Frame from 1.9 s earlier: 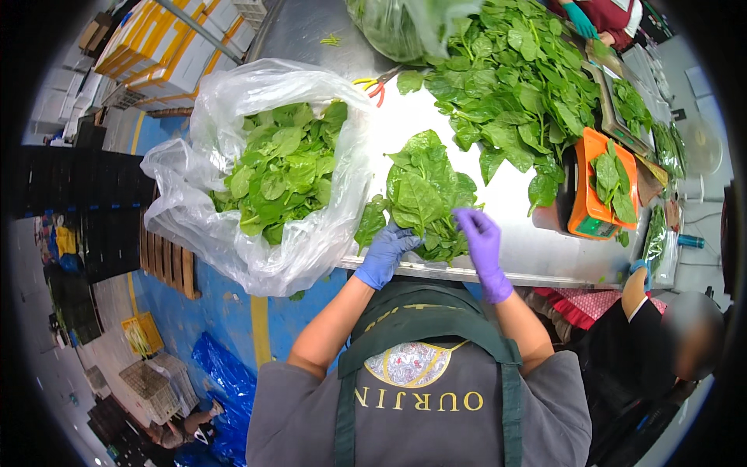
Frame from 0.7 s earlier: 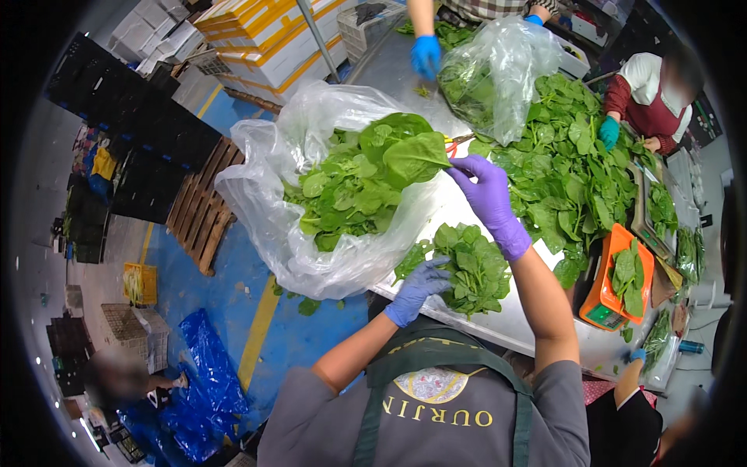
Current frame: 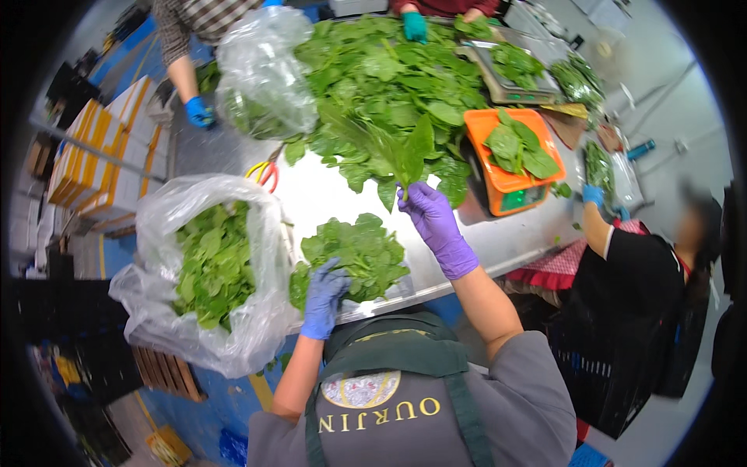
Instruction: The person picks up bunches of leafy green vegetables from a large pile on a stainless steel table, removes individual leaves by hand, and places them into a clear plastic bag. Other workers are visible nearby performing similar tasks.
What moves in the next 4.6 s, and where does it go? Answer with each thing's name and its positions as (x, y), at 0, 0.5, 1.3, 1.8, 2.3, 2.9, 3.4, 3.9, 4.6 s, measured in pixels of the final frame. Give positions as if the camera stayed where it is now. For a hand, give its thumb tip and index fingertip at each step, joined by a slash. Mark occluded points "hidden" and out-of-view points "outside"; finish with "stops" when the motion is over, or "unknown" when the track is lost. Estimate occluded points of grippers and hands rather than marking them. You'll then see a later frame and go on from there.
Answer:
large-leaf spinach sprig: (391, 146) (525, 144) (516, 149) (516, 149) hidden hidden hidden hidden hidden
small spinach leaf: (299, 286) (299, 286) (304, 291) (325, 279) (528, 148) hidden hidden hidden hidden
broad-leaf spinach sprig: hidden hidden hidden hidden (354, 252) (344, 252) (386, 183) (545, 125) (510, 150)
left hand: (341, 281)/(335, 261) (296, 292)/(293, 279) (312, 312)/(309, 315) (341, 294)/(342, 289) (346, 303)/(346, 294) (345, 304)/(344, 297) (340, 304)/(340, 296) (346, 303)/(346, 295) (347, 307)/(347, 298)
right hand: (413, 188)/(404, 185) (542, 156)/(542, 157) (391, 249)/(386, 246) (346, 299)/(345, 283) (537, 150)/(544, 150) (370, 272)/(371, 263) (414, 222)/(412, 217) (547, 147)/(551, 145) (354, 268)/(360, 265)

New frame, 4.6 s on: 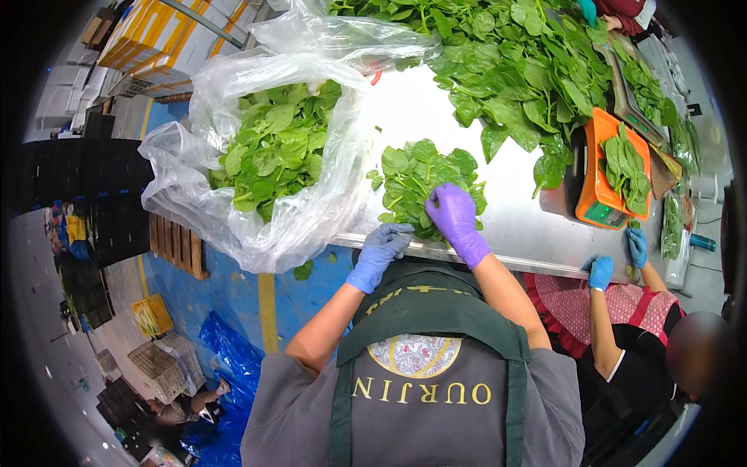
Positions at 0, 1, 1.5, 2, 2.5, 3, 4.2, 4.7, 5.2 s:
thin spinach sprig: (391, 196) (382, 193) (371, 195) (426, 181) (676, 160) (629, 178) hidden hidden hidden
left hand: (408, 239)/(411, 229) (402, 208)/(409, 202) (386, 213)/(395, 203) (423, 195)/(431, 193) (409, 212)/(416, 206) (390, 223)/(398, 217) (429, 206)/(436, 184) (438, 212)/(441, 201) (415, 216)/(408, 215)
right hand: (429, 201)/(437, 200) (427, 209)/(430, 209) (421, 176)/(423, 175) (444, 200)/(441, 197) (662, 182)/(662, 182) (640, 196)/(639, 198) (446, 191)/(449, 188) (451, 208)/(450, 201) (420, 197)/(423, 195)

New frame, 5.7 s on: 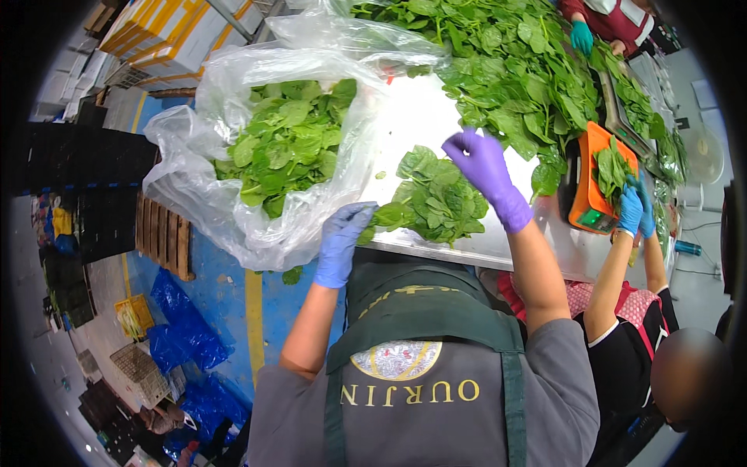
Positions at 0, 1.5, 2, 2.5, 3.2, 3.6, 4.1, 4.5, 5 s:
small bunch of spinach leaves: (389, 217) (404, 257) (408, 245) (439, 222) (448, 218) (416, 230) (394, 217) (424, 221) (469, 239)
left hand: (369, 213)/(374, 206) (403, 241)/(405, 226) (411, 230)/(411, 232) (441, 213)/(445, 201) (460, 210)/(454, 203) (415, 191)/(414, 188) (385, 200)/(379, 185) (431, 218)/(408, 151) (469, 230)/(477, 163)
right hand: (446, 148)/(451, 143) (409, 238)/(404, 237) (406, 175)/(412, 170) (498, 175)/(493, 168) (473, 204)/(473, 196) (423, 180)/(427, 175) (373, 133)/(369, 110) (419, 216)/(411, 192) (462, 225)/(458, 213)

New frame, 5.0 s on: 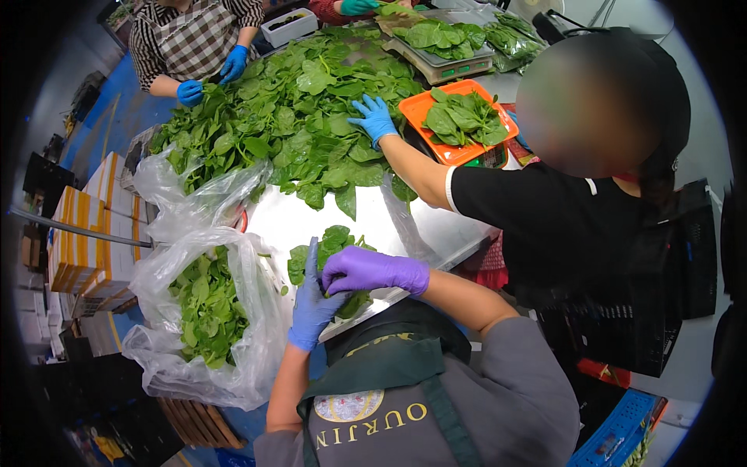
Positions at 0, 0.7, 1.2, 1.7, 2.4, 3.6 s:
small bunch of spinach leaves: (350, 298) (356, 44) (455, 71) hidden hidden hidden
large bunch of spinach sprigs: hidden (332, 268) (332, 268) (332, 268) (335, 267) (302, 265)
left hand: (348, 290)/(311, 242) (253, 283)/(209, 264) (267, 315)/(232, 301) (288, 315)/(268, 299) (316, 287)/(312, 283) (300, 300)/(302, 286)
right hand: (334, 294)/(327, 287) (388, 54)/(388, 49) (483, 71)/(481, 70) (522, 71)/(521, 69) (302, 251)/(297, 236) (354, 251)/(350, 249)

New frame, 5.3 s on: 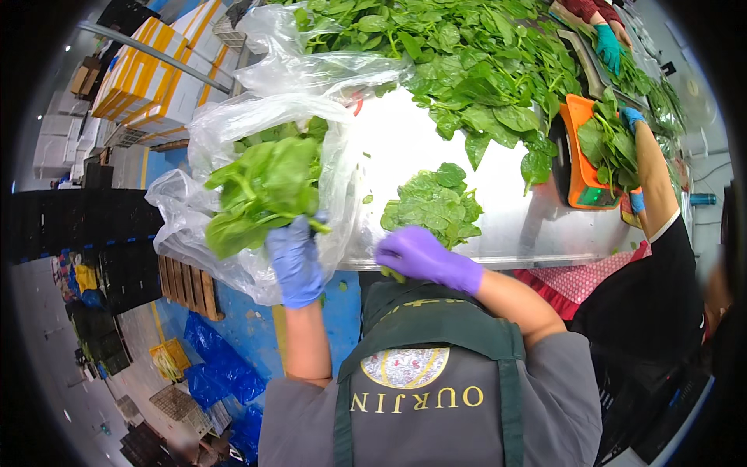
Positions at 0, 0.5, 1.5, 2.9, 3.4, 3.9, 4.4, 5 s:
large bunch of spinach sprigs: (264, 193) (298, 200) (334, 188) (409, 152) (392, 154) (366, 167) (363, 191) (382, 159)
left hand: (309, 219)/(312, 206) (316, 236)/(319, 208) (351, 222)/(345, 199) (439, 193)/(426, 162) (432, 193)/(414, 161) (375, 178)/(377, 165) (343, 189)/(355, 169) (411, 198)/(399, 166)
right hand: (378, 254)/(380, 250) (455, 178)/(453, 171) (454, 193)/(457, 190) (440, 189)/(439, 174) (445, 182)/(437, 151) (476, 152)/(472, 132) (367, 146)/(348, 119) (416, 193)/(417, 181)

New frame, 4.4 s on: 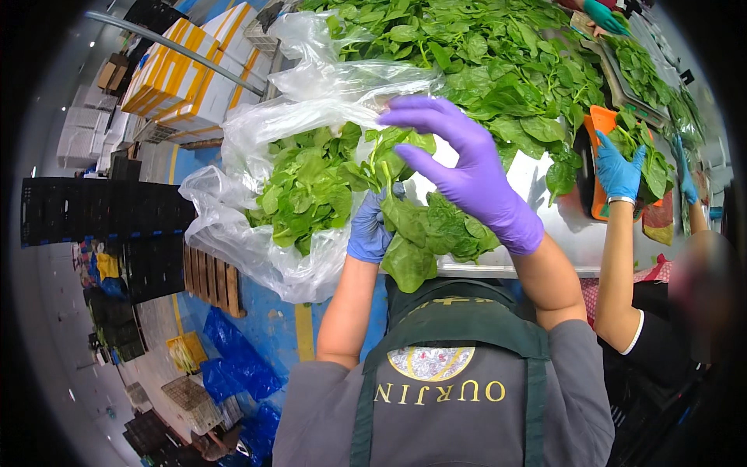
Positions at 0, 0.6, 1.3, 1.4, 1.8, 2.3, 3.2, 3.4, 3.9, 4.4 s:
large bunch of spinach sprigs: (399, 193) (419, 163) (451, 172) (448, 163) (458, 164) (510, 162) (626, 155) stops
left hand: (379, 191)/(390, 172) (443, 203)/(433, 172) (444, 182)/(459, 169) (453, 187)/(455, 170) (485, 194)/(484, 183) (506, 221)/(493, 194) (411, 238)/(412, 226) (433, 246)/(429, 227) (429, 244)/(426, 237) (404, 233)/(402, 221)
right hand: (407, 149)/(390, 123) (448, 198)/(449, 187) (470, 229)/(466, 213) (472, 234)/(467, 218) (479, 217)/(481, 206) (527, 207)/(514, 204) (622, 181)/(633, 176) (479, 234)/(490, 220) (493, 225)/(492, 221) (418, 251)/(419, 247)

